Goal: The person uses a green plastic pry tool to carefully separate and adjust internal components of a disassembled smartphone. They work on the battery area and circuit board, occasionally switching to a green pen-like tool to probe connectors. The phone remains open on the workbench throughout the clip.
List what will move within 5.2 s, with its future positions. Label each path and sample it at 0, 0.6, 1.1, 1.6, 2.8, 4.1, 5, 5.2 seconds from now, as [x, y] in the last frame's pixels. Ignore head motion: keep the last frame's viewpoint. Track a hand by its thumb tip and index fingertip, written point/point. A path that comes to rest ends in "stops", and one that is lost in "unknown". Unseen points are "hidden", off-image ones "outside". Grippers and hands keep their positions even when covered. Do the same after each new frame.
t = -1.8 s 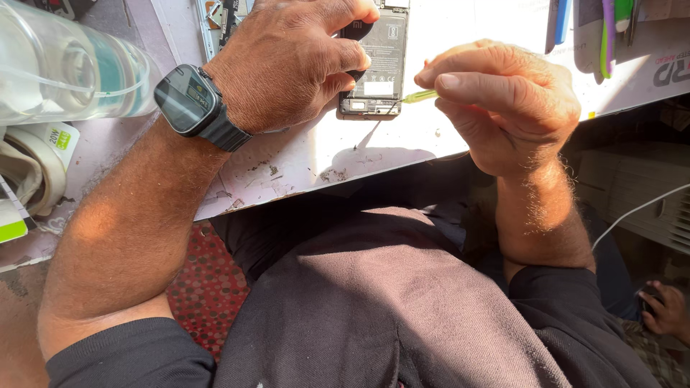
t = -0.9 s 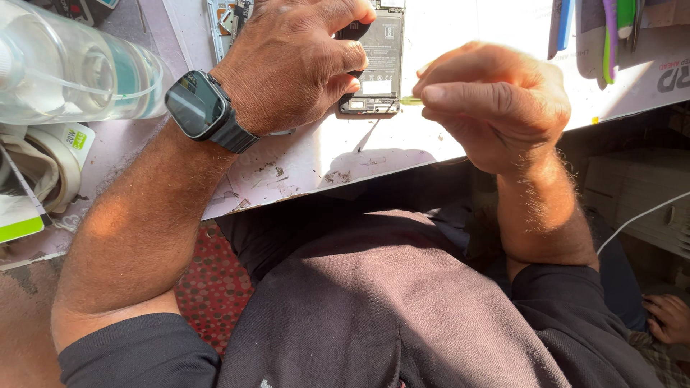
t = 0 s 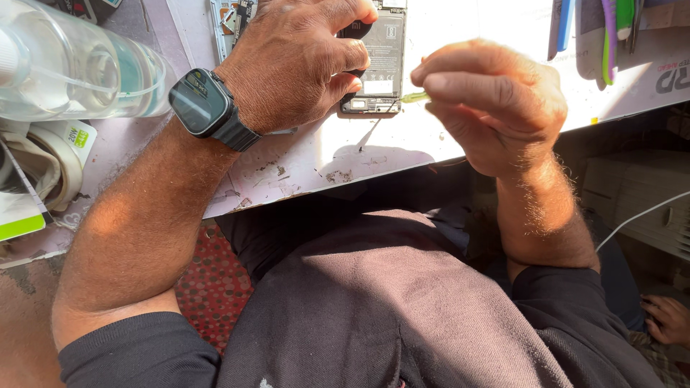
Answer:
green pen-like screwdriver: [425, 96] [420, 102] [430, 93] [437, 85] [428, 102] [380, 97] [365, 108] [352, 106]
left hand: [360, 82]/[359, 68] [362, 91]/[363, 75] [354, 84]/[358, 72] [370, 104]/[370, 80] [348, 95]/[367, 69] [343, 82]/[352, 65] [344, 78]/[356, 59] [345, 78]/[358, 61]
right hand: [412, 97]/[427, 80] [413, 99]/[422, 85] [416, 104]/[434, 79] [446, 88]/[470, 60] [433, 105]/[470, 78] [386, 105]/[407, 74] [361, 129]/[367, 99] [358, 108]/[354, 90]

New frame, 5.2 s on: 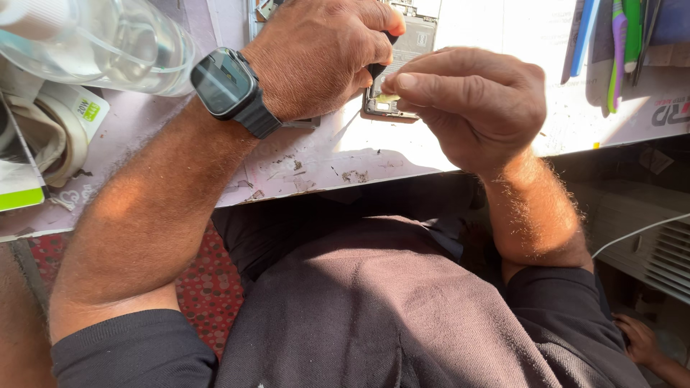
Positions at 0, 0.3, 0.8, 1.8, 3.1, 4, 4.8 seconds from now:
green pen-like screwdriver: [395, 98] [391, 100] [399, 100] [399, 105] [409, 82] [405, 97] [409, 93]
right hand: [398, 101]/[400, 82] [388, 104]/[388, 82] [403, 108]/[403, 90] [409, 119]/[411, 109] [412, 89]/[410, 65] [404, 105]/[411, 86] [414, 93]/[420, 73]

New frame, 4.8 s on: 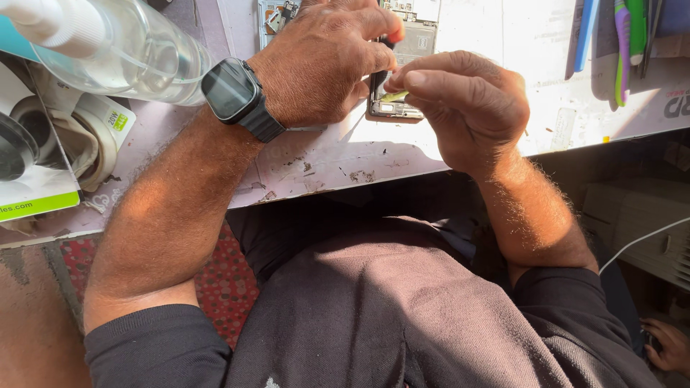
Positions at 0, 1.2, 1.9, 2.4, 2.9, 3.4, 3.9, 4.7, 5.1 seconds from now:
green pen-like screwdriver: [401, 96] [415, 100] [393, 111] [403, 94] [386, 108] [384, 108] [387, 108] [389, 109] [396, 111]
left hand: [372, 81]/[393, 69] [306, 88]/[309, 66] [381, 96]/[392, 69] [378, 94]/[391, 70] [380, 97]/[393, 74] [380, 82]/[397, 70] stops
right hand: [407, 96]/[410, 77] [426, 104]/[441, 75] [394, 143]/[399, 115] [401, 100]/[435, 67] [389, 111]/[388, 94] [392, 115]/[384, 98] [394, 113]/[390, 97] [400, 120]/[397, 107] [404, 122]/[407, 108]

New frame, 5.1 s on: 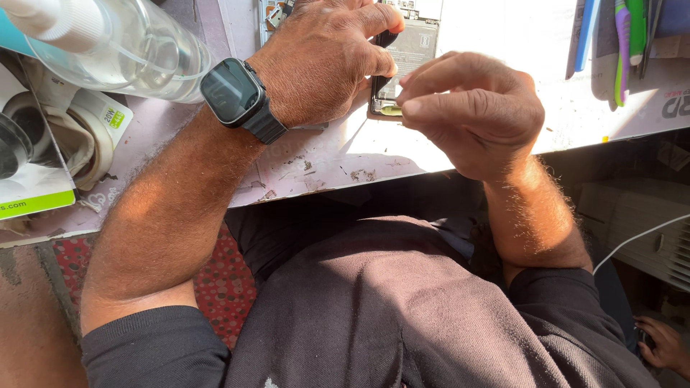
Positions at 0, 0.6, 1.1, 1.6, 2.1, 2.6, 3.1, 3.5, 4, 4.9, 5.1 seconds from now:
green pen-like screwdriver: [398, 111] [390, 110] [392, 110] [395, 110] [393, 112] [398, 113] [405, 109] [417, 98] [448, 75] [458, 102] [454, 100]
left hand: [378, 82]/[394, 70] [379, 88]/[389, 77] [377, 84]/[394, 72] [373, 84]/[389, 72] [379, 88]/[392, 73] [380, 87]/[392, 73] [380, 84]/[393, 74] [364, 69]/[388, 69] [343, 90]/[338, 81] [375, 103]/[389, 67] [375, 97]/[391, 66]
right hand: [405, 123]/[410, 109] [398, 124]/[398, 111] [399, 126]/[398, 107] [399, 127]/[405, 107] [392, 131]/[397, 108] [388, 135]/[402, 103] [405, 119]/[413, 90] [434, 104]/[441, 74] [474, 73]/[511, 39] [464, 109]/[507, 78] [458, 108]/[495, 79]

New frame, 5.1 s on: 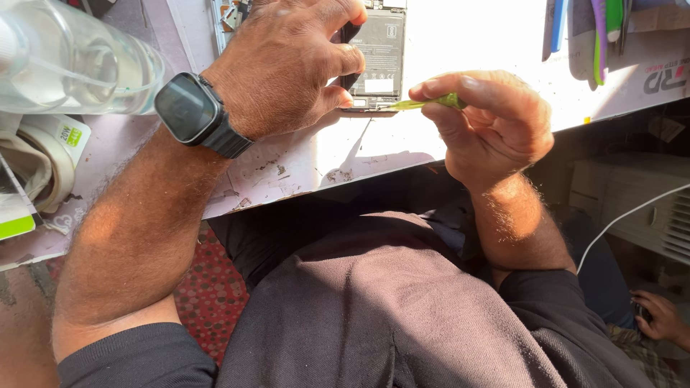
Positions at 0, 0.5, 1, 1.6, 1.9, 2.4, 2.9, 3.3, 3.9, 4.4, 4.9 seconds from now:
green pen-like screwdriver: [425, 103] [424, 104] [407, 110] [400, 106] [402, 107] [402, 107] [404, 107] [407, 102] [410, 101] [410, 104] [403, 107]
right hand: [430, 111]/[465, 80] [429, 111]/[460, 84] [400, 124]/[415, 108] [397, 109]/[404, 88] [401, 131]/[414, 106] [403, 116]/[414, 99] [407, 122]/[418, 105] [409, 105]/[417, 90] [406, 107]/[417, 88] [406, 110]/[416, 93] [404, 113]/[412, 100]

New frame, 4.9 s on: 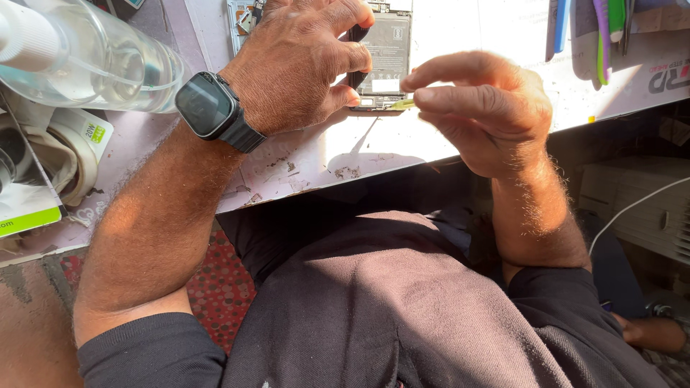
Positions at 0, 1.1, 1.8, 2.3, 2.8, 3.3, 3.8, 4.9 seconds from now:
green pen-like screwdriver: [411, 103] [420, 104] [436, 88] [470, 80] [470, 94] [452, 97] [439, 106] [432, 88]
left hand: [358, 99]/[365, 71] [358, 100]/[364, 72] [371, 111]/[382, 81] [283, 77]/[284, 79] [353, 82]/[353, 49] [369, 106]/[369, 82] [367, 107]/[370, 84] [365, 107]/[360, 69]
right hand: [412, 110]/[419, 97] [413, 109]/[426, 88] [445, 92]/[466, 62] [499, 80]/[534, 49] [483, 91]/[525, 66] [460, 101]/[494, 74] [440, 108]/[454, 90] [422, 94]/[438, 73]

